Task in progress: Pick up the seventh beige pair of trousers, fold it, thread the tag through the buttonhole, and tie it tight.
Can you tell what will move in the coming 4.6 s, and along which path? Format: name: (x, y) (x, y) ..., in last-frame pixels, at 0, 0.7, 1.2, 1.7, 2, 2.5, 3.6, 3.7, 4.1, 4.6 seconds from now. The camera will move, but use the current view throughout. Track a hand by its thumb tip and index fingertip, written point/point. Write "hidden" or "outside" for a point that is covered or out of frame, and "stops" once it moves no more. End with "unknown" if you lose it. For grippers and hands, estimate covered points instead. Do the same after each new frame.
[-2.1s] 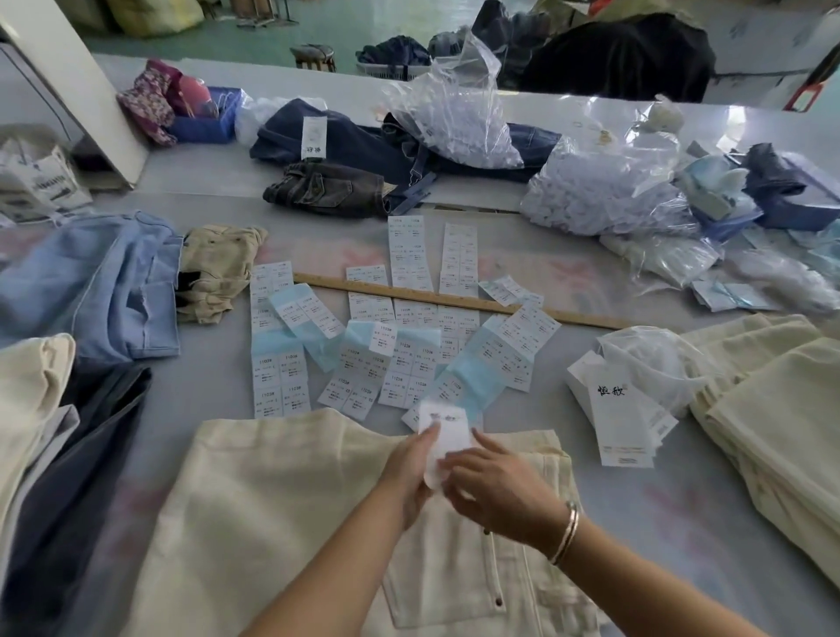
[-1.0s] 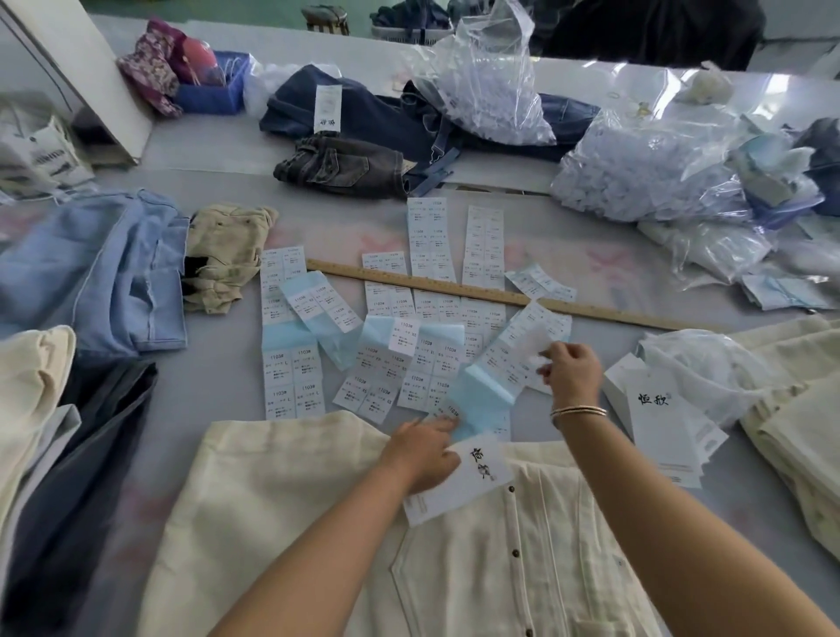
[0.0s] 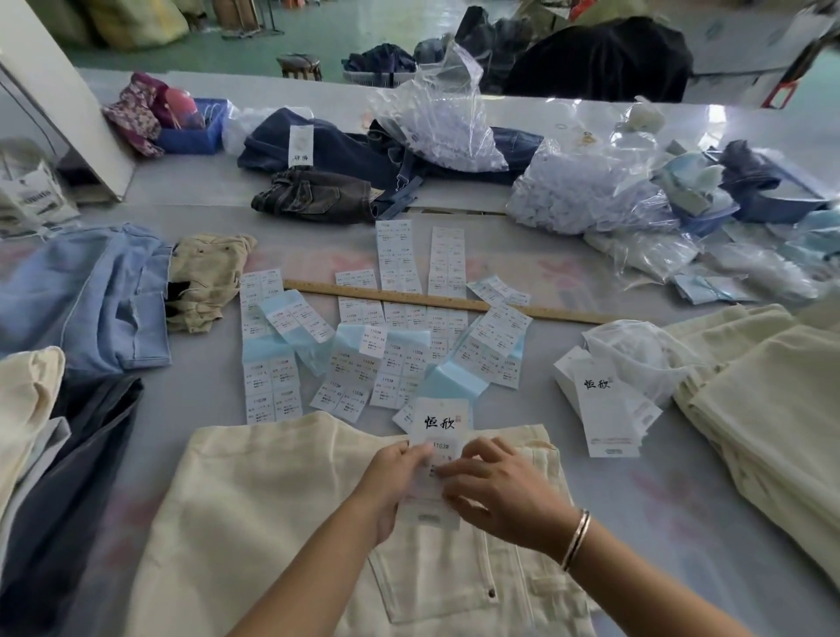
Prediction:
white hang tag with black characters: (437, 457) (469, 450) (456, 453) (386, 486) (401, 502) (384, 499) (391, 535) (392, 538) (392, 541) (395, 546)
small white sticker label: (442, 460) (471, 450) (459, 454) (434, 472) (417, 484) (386, 506) (387, 544) (387, 548) hidden hidden
thin white tag string: hidden hidden (489, 405) (395, 478) (420, 457) (395, 479) (430, 455) (429, 455) (438, 468) (450, 511)
left hand: (433, 445)/(443, 452) (463, 439)/(471, 435) (445, 443)/(478, 420) (386, 458)/(400, 466) (409, 473)/(415, 481) (376, 453)/(395, 461) (399, 502)/(408, 456) (400, 505)/(410, 456) (398, 506)/(413, 460) (406, 509)/(429, 469)
right hand: (450, 505)/(449, 502) (662, 376)/(670, 376) (484, 412)/(472, 424) (427, 477)/(421, 479) (426, 455)/(427, 443) (423, 498)/(378, 527) (425, 468)/(418, 466) (430, 474)/(413, 466) (420, 475)/(414, 490) (441, 484)/(413, 484)

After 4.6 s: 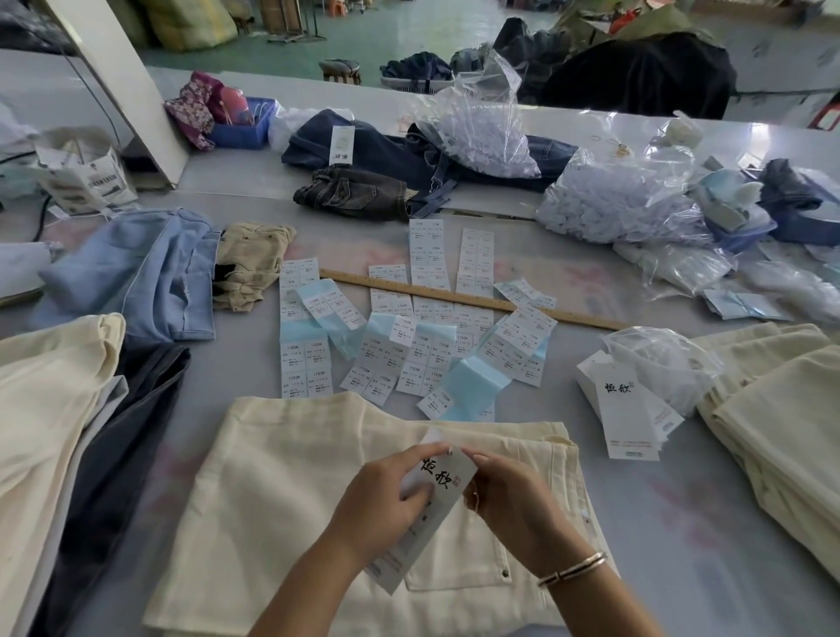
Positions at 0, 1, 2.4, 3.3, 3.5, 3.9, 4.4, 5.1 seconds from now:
white hang tag with black characters: (420, 512) (510, 541) (582, 538) (562, 507) (558, 486) (529, 467) (531, 493) (525, 485)
thin white tag string: (472, 486) (529, 474) (562, 437) (547, 428) (566, 431) (574, 415) (570, 421) (572, 425)
left hand: (431, 480)/(457, 443) (518, 513)/(519, 462) (558, 431)/(551, 440) (535, 409)/(542, 420) (536, 390)/(545, 400) (563, 395)/(565, 389) (562, 420)/(553, 409) (562, 422)/(548, 412)
right hand: (465, 460)/(439, 458) (527, 465)/(522, 465) (563, 437)/(560, 441) (607, 463)/(592, 428) (610, 444)/(599, 419) (590, 409)/(584, 392) (586, 413)/(575, 407) (577, 423)/(569, 420)

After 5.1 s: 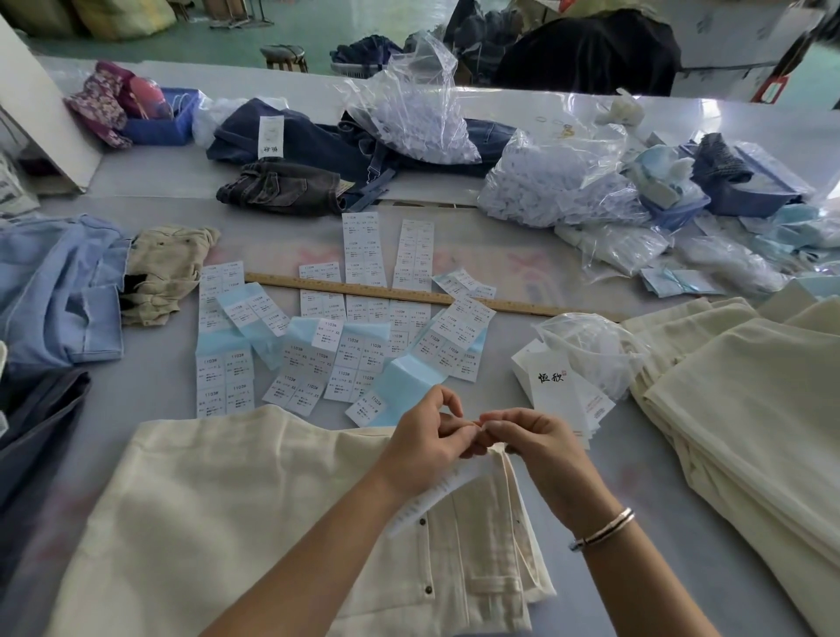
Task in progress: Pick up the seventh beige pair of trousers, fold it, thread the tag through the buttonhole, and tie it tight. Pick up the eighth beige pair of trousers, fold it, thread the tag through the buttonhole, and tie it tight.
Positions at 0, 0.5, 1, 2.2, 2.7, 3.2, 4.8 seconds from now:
beige trousers: hidden hidden outside outside outside outside (238, 473)
white hang tag with black characters: (433, 496) (458, 515) (471, 486) hidden hidden hidden hidden
thin white tag string: (482, 428) (478, 427) (502, 428) hidden hidden hidden hidden
left hand: (473, 425)/(458, 416) (481, 425)/(465, 422) (311, 461)/(304, 436) (448, 286)/(493, 274) (204, 408)/(210, 410) outside outside
right hand: (486, 425)/(479, 423) (485, 432)/(464, 429) (511, 434)/(510, 411) unknown

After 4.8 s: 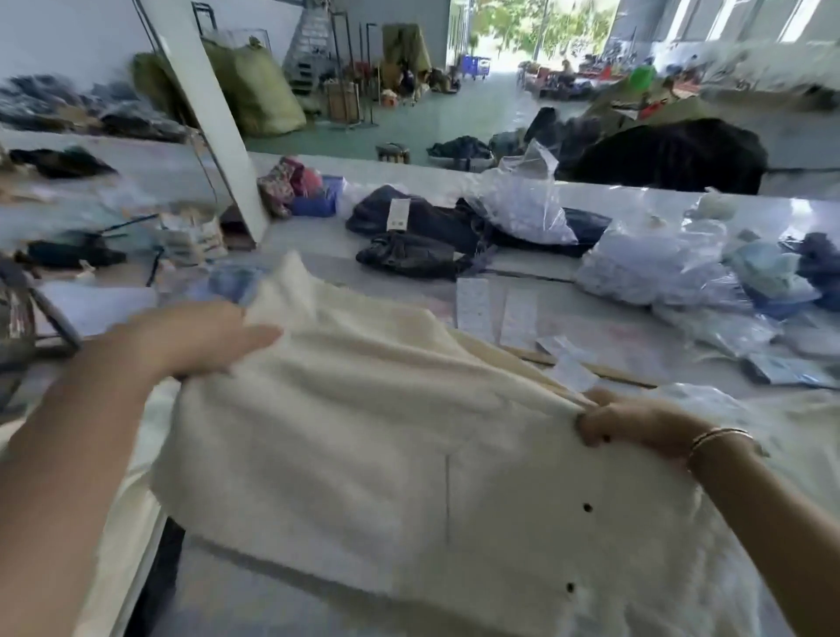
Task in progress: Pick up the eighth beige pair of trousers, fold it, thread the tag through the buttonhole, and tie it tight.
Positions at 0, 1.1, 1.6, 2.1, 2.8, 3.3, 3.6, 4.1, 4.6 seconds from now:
beige trousers: (433, 460) (448, 544) (441, 547) (436, 555) (425, 554) (423, 545) stops
white hang tag with black characters: (674, 464) (674, 464) (674, 464) (674, 464) (674, 464) (674, 464) (676, 452) (562, 416) (502, 472)
left hand: (289, 321)/(244, 334) (533, 482)/(532, 483) (537, 484)/(536, 486) (486, 504)/(506, 503) (533, 517)/(548, 506) (517, 569)/(514, 499) (517, 570)/(514, 500) (511, 437)/(536, 458) (500, 470)/(506, 470)
right hand: (587, 443)/(578, 437) (542, 496)/(533, 484) (545, 487)/(538, 500) (546, 499)/(527, 502) (637, 533)/(627, 533) (666, 506)/(663, 469) (697, 493)/(708, 497) (560, 460)/(566, 453) (514, 452)/(512, 463)

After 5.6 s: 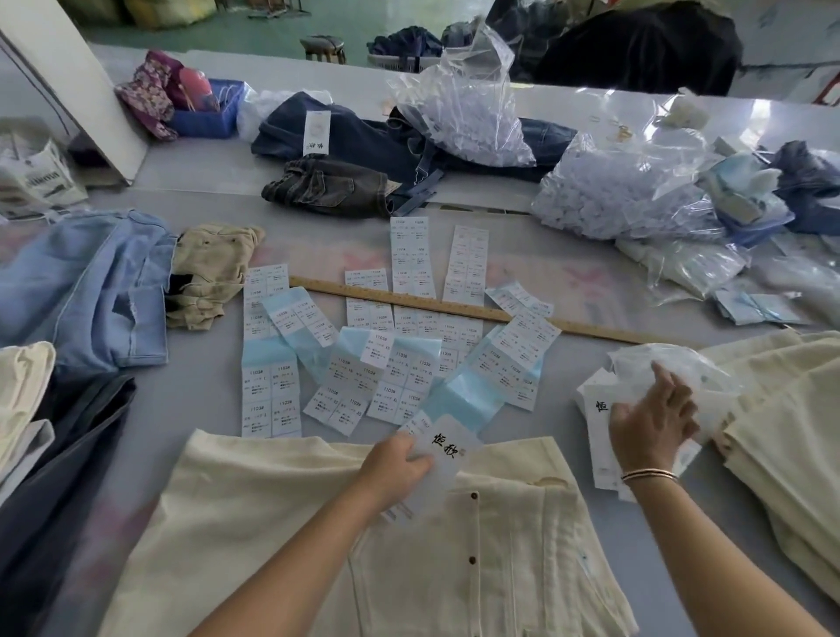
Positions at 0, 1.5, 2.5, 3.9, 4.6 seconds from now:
white hang tag with black characters: (430, 470) (465, 429) (460, 472) (513, 464) (474, 632)
white hang tag with black characters: (609, 436) (598, 474) stops
small white sticker label: hidden (486, 420) (455, 468) (502, 455) (457, 610)
left hand: (430, 456)/(428, 453) (449, 415)/(472, 414) (450, 450)/(458, 441) (511, 399)/(537, 401) (480, 558)/(490, 568)
right hand: (626, 414)/(655, 372) (486, 421)/(490, 407) (643, 406)/(632, 398) (543, 359)/(529, 370) (451, 509)/(433, 509)

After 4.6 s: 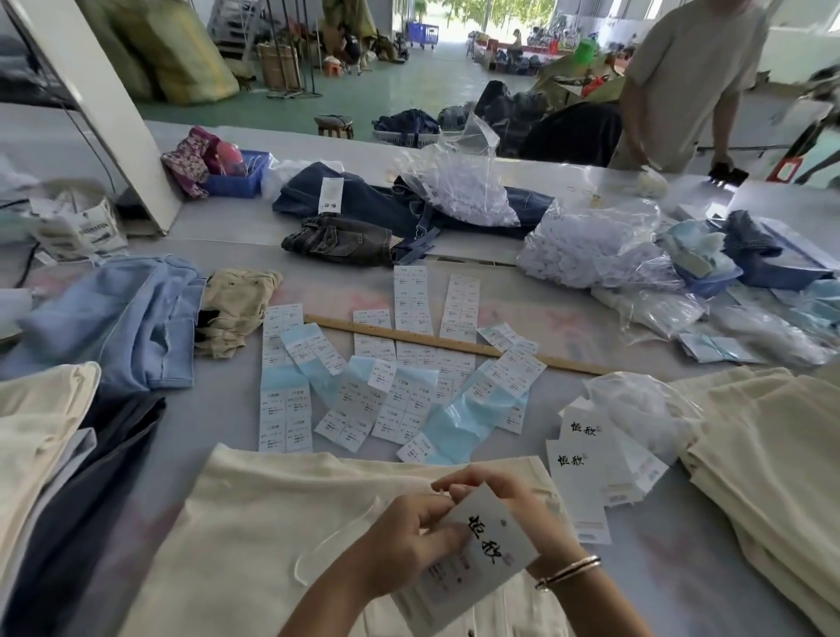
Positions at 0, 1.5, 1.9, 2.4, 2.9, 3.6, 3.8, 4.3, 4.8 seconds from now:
white hang tag with black characters: (466, 558) (442, 581) (441, 581) (441, 585) (442, 583) (460, 593) (495, 595) (537, 582) (502, 569)
small white sticker label: (453, 567) (428, 582) (430, 588) (430, 589) (433, 591) hidden hidden hidden hidden
thin white tag string: hidden hidden hidden (480, 521) (474, 523) (484, 529) (535, 530) (543, 496) (546, 497)
left hand: (472, 524)/(480, 534) (458, 515)/(460, 530) (463, 516)/(456, 533) (465, 514)/(453, 532) (469, 523)/(460, 529) (479, 522)/(469, 543) (502, 533)/(489, 555) (522, 471)/(524, 469) (533, 491)/(528, 490)
right hand: (448, 489)/(433, 489) (474, 528)/(456, 519) (471, 538)/(452, 512) (481, 529)/(482, 499) (477, 536)/(481, 508) (484, 529)/(481, 535) (532, 502)/(529, 505) (553, 498)/(550, 511) (553, 507)/(534, 501)

